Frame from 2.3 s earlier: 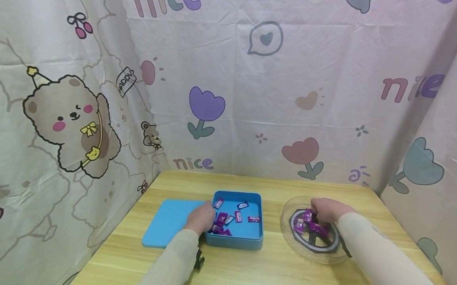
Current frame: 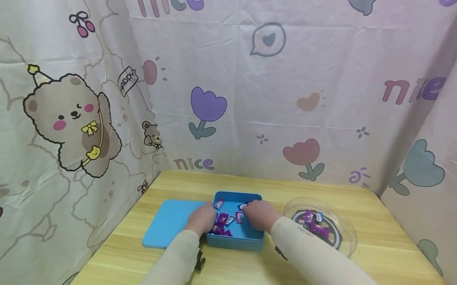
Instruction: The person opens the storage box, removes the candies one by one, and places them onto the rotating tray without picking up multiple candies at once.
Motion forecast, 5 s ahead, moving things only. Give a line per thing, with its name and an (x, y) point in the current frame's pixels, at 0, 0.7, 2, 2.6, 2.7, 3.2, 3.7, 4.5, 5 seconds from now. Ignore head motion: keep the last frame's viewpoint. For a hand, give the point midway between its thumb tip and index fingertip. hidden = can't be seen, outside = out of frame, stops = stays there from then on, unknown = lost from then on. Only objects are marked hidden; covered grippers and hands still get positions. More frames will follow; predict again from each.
purple wrapped candy: hidden hidden (281, 207) (304, 220) (305, 223) (306, 227) (314, 236) stops
right hand: (243, 221) (241, 225) (281, 211) (304, 224) (306, 228) (306, 233) (295, 222) (256, 214) (239, 217)

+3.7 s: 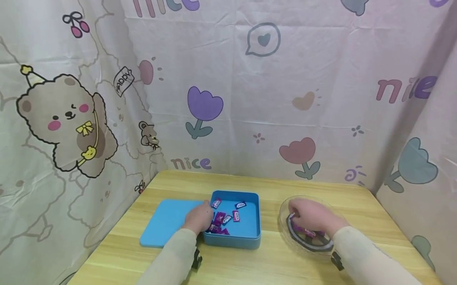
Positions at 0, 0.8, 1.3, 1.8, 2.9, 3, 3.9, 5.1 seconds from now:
purple wrapped candy: (236, 215) (236, 215) (236, 215) (236, 217) (235, 218) (235, 218) (235, 218) (281, 212)
right hand: (291, 220) (252, 213) (235, 216) (229, 221) (230, 227) (230, 227) (229, 224) (276, 217)

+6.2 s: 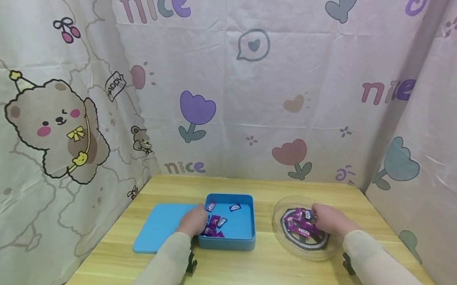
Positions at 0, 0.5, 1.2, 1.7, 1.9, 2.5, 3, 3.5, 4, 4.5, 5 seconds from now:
purple wrapped candy: (235, 207) (235, 207) (235, 207) (235, 207) (235, 207) hidden hidden hidden (234, 215) (266, 210) (295, 217)
right hand: (313, 223) (311, 223) (268, 215) (230, 212) (225, 212) (225, 216) (227, 219) (229, 223) (228, 220) (262, 212) (294, 220)

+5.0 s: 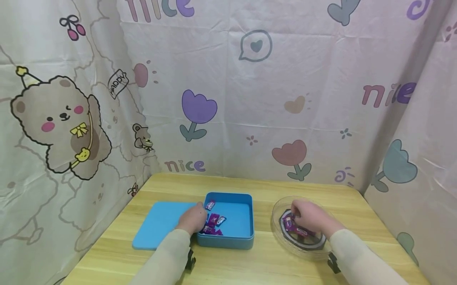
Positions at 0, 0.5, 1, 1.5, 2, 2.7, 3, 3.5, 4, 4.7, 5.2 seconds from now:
purple wrapped candy: (221, 220) (221, 220) (221, 220) (221, 220) (221, 220) (219, 220) (219, 219) (219, 219) hidden hidden (253, 202)
right hand: (293, 220) (292, 223) (278, 219) (238, 217) (223, 217) (212, 224) (212, 225) (215, 224) (215, 224) (223, 216) (250, 205)

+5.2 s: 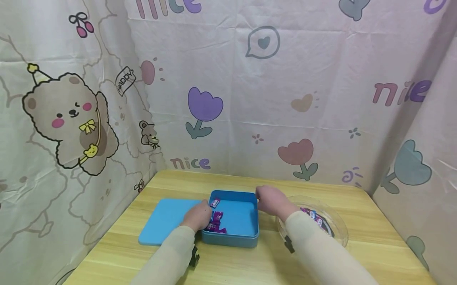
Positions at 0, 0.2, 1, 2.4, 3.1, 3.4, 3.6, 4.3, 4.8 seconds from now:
purple wrapped candy: (258, 201) (271, 200) (292, 206) hidden (296, 212) stops
right hand: (255, 204) (267, 204) (291, 211) (271, 205) (223, 215) (217, 218) (215, 218) (211, 223) (219, 223)

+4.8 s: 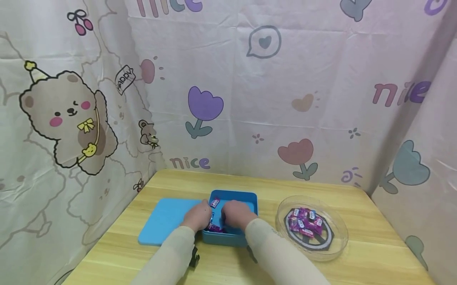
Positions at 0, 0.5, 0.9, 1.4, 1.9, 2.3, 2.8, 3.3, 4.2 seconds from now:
purple wrapped candy: (224, 216) (233, 216) (238, 213) (251, 205) (272, 198) (288, 202) (288, 211) (288, 215) hidden
right hand: (218, 223) (229, 221) (232, 215) (246, 207) (268, 202) (284, 205) (285, 212) (283, 210) (243, 204)

